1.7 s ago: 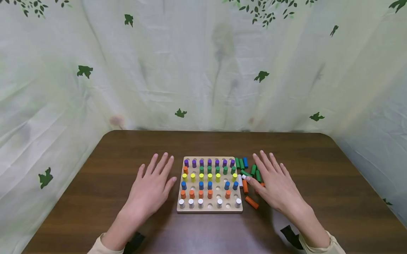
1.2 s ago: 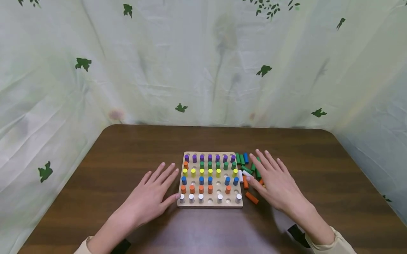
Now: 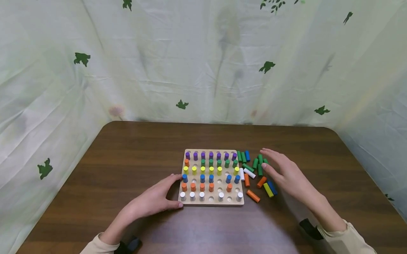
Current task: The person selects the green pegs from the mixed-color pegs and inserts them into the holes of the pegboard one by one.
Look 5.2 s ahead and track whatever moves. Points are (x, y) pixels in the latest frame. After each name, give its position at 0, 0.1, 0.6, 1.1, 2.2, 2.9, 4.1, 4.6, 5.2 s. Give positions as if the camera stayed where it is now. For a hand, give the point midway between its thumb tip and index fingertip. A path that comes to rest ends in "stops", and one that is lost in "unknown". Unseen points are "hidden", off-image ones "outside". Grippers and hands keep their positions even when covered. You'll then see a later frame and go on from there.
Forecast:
green peg: (265, 162) (265, 162) (265, 162) (266, 165) (265, 160) (265, 153) (253, 150) (244, 148) (233, 146)
right hand: (254, 159) (254, 158) (259, 158) (260, 160) (259, 160) (257, 153) (246, 149) (239, 148) (228, 146)

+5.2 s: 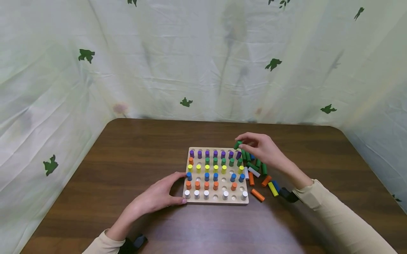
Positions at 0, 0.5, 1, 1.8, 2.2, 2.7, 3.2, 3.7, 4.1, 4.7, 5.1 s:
green peg: (238, 145) (225, 144) (213, 144) (196, 142) (193, 145) stops
right hand: (232, 145) (219, 144) (208, 143) (191, 142) (187, 143) (186, 147) (186, 146) (191, 140) (199, 143) (223, 145) (236, 147)

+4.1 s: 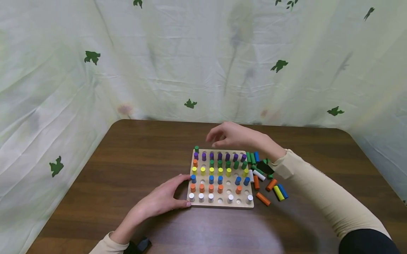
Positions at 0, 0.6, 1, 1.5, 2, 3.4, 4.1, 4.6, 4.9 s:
green peg: (249, 157) (249, 157) (249, 157) (249, 157) (249, 156) (250, 152) (256, 145) stops
right hand: (204, 145) (228, 147) (241, 149) (245, 152) (242, 154) (242, 154) (249, 145) (251, 141) (250, 141)

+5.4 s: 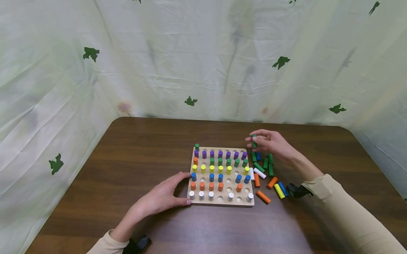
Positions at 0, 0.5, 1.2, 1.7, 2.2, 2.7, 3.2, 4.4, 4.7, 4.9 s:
green peg: (254, 141) (249, 139) (238, 140) (228, 140) (218, 141) (210, 142) (206, 146) stops
right hand: (245, 137) (241, 136) (232, 137) (223, 139) (214, 140) (205, 142) (201, 144) (199, 147) (200, 143) (203, 142)

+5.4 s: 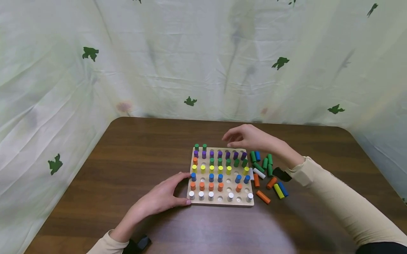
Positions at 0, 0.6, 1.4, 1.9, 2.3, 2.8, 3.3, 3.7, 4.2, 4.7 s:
green peg: (253, 156) (253, 156) (254, 156) (253, 155) (252, 152) (250, 150) (254, 143) (255, 142) (252, 140) (246, 140)
green peg: (270, 159) (270, 159) hidden hidden hidden hidden (279, 161) (283, 162) stops
right hand: (220, 144) (242, 149) (246, 155) (245, 156) (244, 153) (243, 150) (247, 143) (248, 143) (246, 141) (239, 139)

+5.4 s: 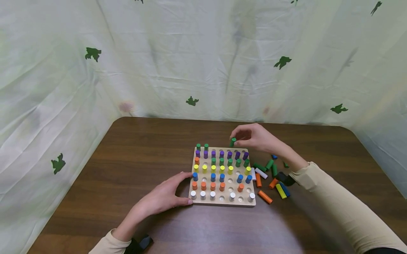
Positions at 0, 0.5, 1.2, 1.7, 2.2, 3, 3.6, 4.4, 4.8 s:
green peg: (233, 142) (228, 142) (220, 143) (215, 146) stops
right hand: (227, 142) (222, 142) (215, 142) (210, 145) (208, 148) (219, 143) (243, 144) (271, 152) (276, 155)

